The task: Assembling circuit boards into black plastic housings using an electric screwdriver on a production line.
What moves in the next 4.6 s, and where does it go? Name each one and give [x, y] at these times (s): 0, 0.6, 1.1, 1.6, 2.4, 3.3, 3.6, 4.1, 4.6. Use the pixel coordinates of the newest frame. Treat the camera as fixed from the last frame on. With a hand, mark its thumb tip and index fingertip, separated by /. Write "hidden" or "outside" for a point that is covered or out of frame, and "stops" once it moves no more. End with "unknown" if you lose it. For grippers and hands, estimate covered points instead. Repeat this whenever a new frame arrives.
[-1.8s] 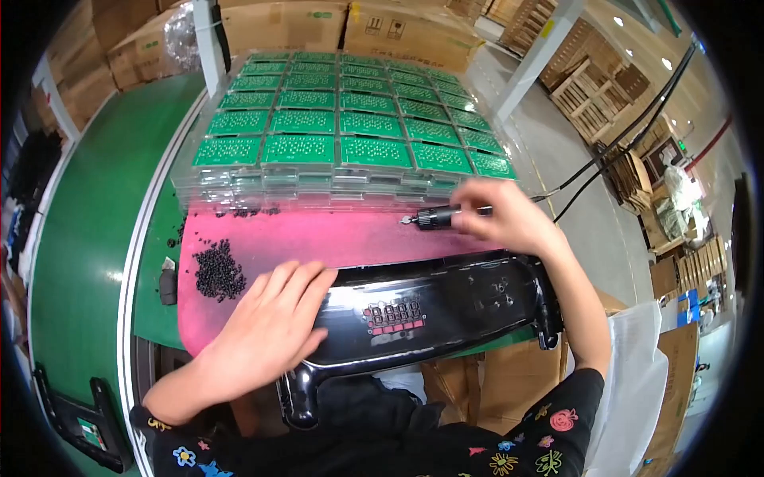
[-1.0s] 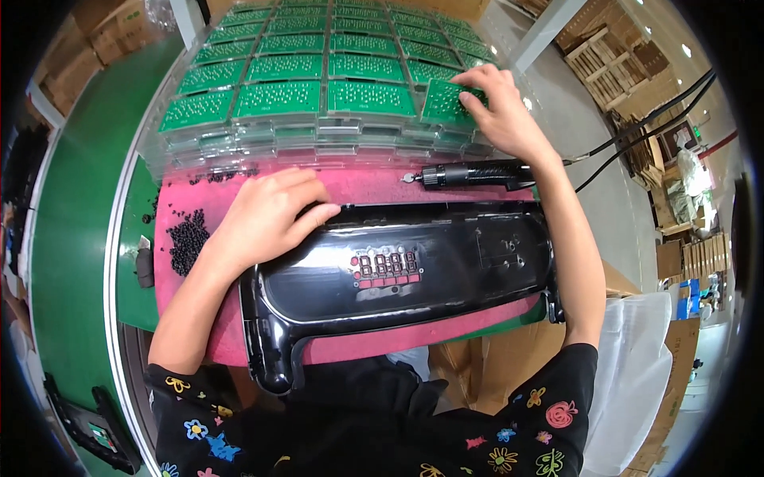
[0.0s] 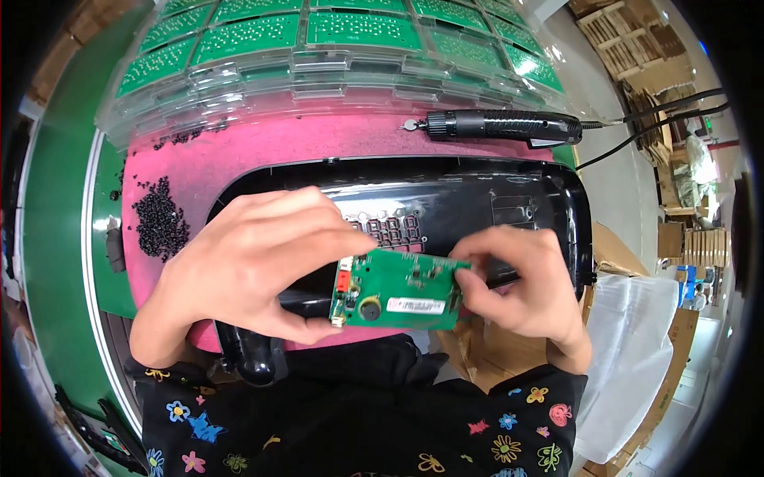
green circuit board: [398, 290] [386, 233] [382, 233] [379, 231] stops
black electric screwdriver: [499, 125] [499, 125] [499, 125] [499, 125] [510, 89] [524, 245] [527, 249] [511, 271] [512, 262]
left hand: [330, 311]/[364, 243] [319, 271]/[342, 203] [317, 270]/[339, 203] [321, 272]/[338, 199] [168, 169]/[169, 165] [329, 227]/[336, 208] [342, 230]/[347, 212] [341, 239]/[349, 226] [338, 231]/[360, 218]
right hand: [466, 276]/[463, 262] [439, 264]/[437, 200] [435, 259]/[430, 199] [436, 259]/[432, 190] [548, 66]/[577, 54] [672, 289]/[669, 187] [665, 325]/[682, 228] [626, 385]/[674, 277] [618, 396]/[668, 274]

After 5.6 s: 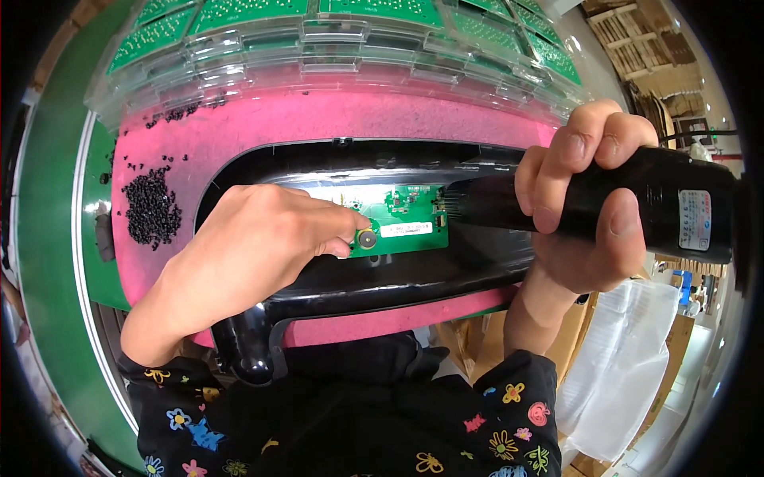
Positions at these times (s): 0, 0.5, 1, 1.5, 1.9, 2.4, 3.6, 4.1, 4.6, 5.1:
black electric screwdriver: [585, 200] [580, 202] [577, 204] [549, 261] [525, 261] [508, 262] [528, 278] [551, 294] [602, 259] [581, 268]
bunch of small black screws: hidden hidden hidden [380, 235] [363, 226] hidden [359, 213] [367, 228] hidden hidden
left hand: [343, 247]/[332, 238] [338, 245]/[332, 238] [344, 242]/[335, 232] [367, 263]/[354, 233] [353, 236]/[353, 212] [302, 135]/[291, 136] [343, 227]/[339, 208] [353, 258]/[344, 222] [235, 226]/[237, 197] [255, 227]/[259, 207]
right hand: [626, 199]/[604, 133] [623, 196]/[598, 135] [606, 219]/[579, 129] [665, 340]/[678, 241] [633, 364]/[651, 235] [570, 369]/[627, 232] [675, 378]/[695, 205] [683, 401]/[716, 290] [625, 268]/[614, 186] [618, 327]/[622, 221]

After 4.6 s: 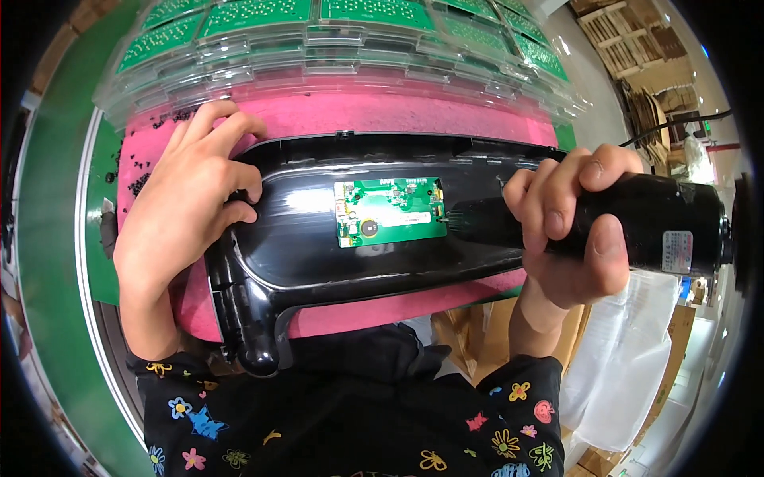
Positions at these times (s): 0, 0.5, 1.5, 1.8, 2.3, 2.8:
black electric screwdriver: [585, 223] [574, 244] [539, 254] [532, 243] [530, 251] [529, 250]
left hand: [241, 219]/[243, 190] [260, 219]/[265, 197] [350, 234]/[345, 212] [353, 232]/[350, 211] [349, 251]/[348, 222] [349, 242]/[354, 212]
right hand: [606, 227]/[591, 159] [607, 281]/[600, 188] [659, 361]/[677, 255] [674, 344]/[669, 201] [623, 368]/[628, 222] [585, 364]/[583, 207]

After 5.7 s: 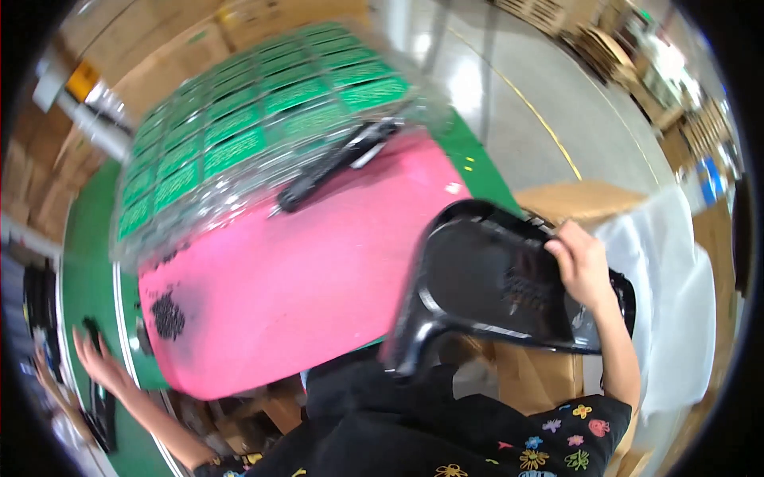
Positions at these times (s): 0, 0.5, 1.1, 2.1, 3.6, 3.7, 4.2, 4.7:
black plastic housing: [513, 286] [346, 286] [318, 277] [314, 282] stops
green circuit board: hidden [279, 102] [285, 100] [240, 159] [306, 277] [306, 278] [311, 278] [304, 278]
left hand: [83, 339]/[76, 328] [272, 265]/[258, 258] [253, 250]/[234, 248] [225, 236]/[189, 191] [278, 319]/[269, 272] [278, 319]/[269, 273] unknown
right hand: [549, 245]/[555, 240] [314, 111]/[306, 101] [306, 96]/[311, 94] [249, 134]/[246, 126] [357, 285]/[336, 239] [358, 286]/[336, 240] [360, 283]/[338, 240] [364, 282]/[340, 237]

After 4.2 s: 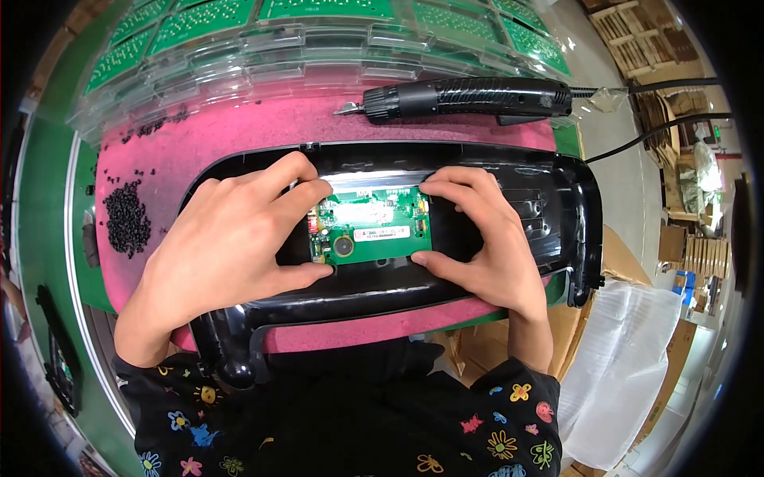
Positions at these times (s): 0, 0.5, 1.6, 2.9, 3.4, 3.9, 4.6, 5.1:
black electric screwdriver: [466, 100] [466, 100] [462, 47] [577, 220] [549, 240] [545, 233] [531, 237] [572, 215]
bunch of small black screws: hidden hidden hidden [409, 208] [355, 237] [353, 241] [341, 246] [424, 208]
right hand: [426, 253]/[429, 190] [429, 252]/[431, 186] [483, 29]/[463, 21] [693, 248]/[675, 180] [678, 292]/[666, 210] [675, 267]/[656, 180] [656, 282]/[642, 184] [660, 217]/[636, 142]

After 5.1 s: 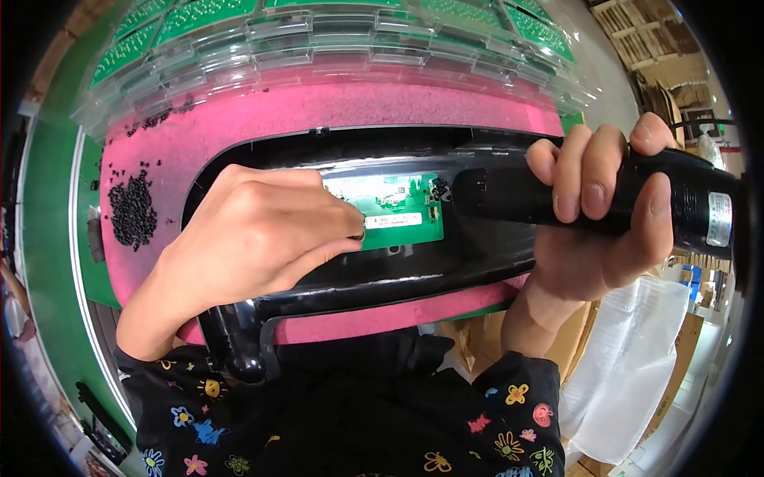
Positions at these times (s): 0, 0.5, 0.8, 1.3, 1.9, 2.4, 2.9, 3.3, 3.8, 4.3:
black electric screwdriver: [585, 197] [563, 203] [546, 223] [584, 212] [572, 191] [584, 167] [570, 259] [532, 235] [558, 239] [561, 265]
bunch of small black screws: [438, 191] [401, 218] [375, 250] [425, 191] [415, 193] [386, 206] [354, 221] [335, 196] [378, 202] [370, 215]
left hand: [342, 245]/[344, 228] [342, 232]/[342, 224] [350, 255]/[343, 240] [336, 235]/[335, 227] [331, 236]/[327, 229] [341, 233]/[340, 222] [351, 227]/[359, 211] [348, 203]/[352, 188] [352, 210]/[348, 194] [358, 237]/[357, 224]
right hand: [670, 196]/[644, 122] [677, 201]/[644, 126] [680, 218]/[651, 153] [686, 279]/[677, 172] [635, 186]/[594, 106] [570, 141]/[527, 81] unknown

